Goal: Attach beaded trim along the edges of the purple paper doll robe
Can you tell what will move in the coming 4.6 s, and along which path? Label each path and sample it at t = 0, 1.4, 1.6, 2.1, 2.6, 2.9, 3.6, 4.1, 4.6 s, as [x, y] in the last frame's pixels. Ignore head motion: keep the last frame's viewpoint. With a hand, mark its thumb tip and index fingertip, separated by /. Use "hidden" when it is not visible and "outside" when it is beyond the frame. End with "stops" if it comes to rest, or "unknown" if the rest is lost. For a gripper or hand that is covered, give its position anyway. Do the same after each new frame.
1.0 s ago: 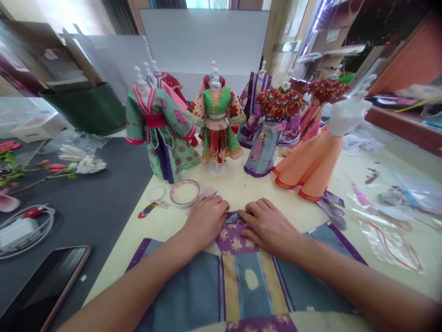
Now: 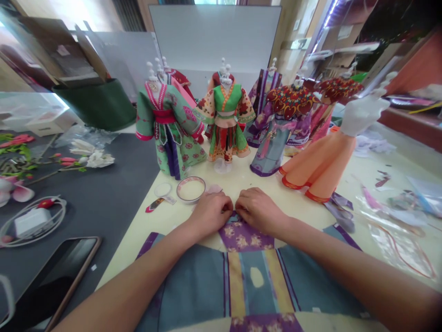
left hand: [230, 211]/[230, 213] [229, 212]/[231, 213] [230, 211]/[231, 213] [230, 211]/[231, 213] [239, 210]/[234, 212] [238, 210]/[234, 212] [234, 204]/[236, 207] [234, 229]/[243, 216] [233, 228]/[239, 209]
right hand: [239, 207]/[241, 211] [239, 210]/[239, 215] [240, 213]/[240, 217] [245, 217]/[241, 214] [251, 221]/[246, 215] [251, 222]/[247, 213] [269, 225]/[262, 216] [267, 225]/[251, 205] [280, 219]/[271, 200]

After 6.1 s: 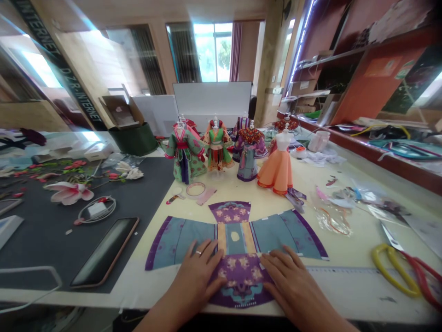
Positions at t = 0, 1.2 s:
left hand: [224, 277]/[227, 252] [207, 251]/[208, 247]
right hand: [268, 278]/[257, 261] [290, 251]/[293, 255]

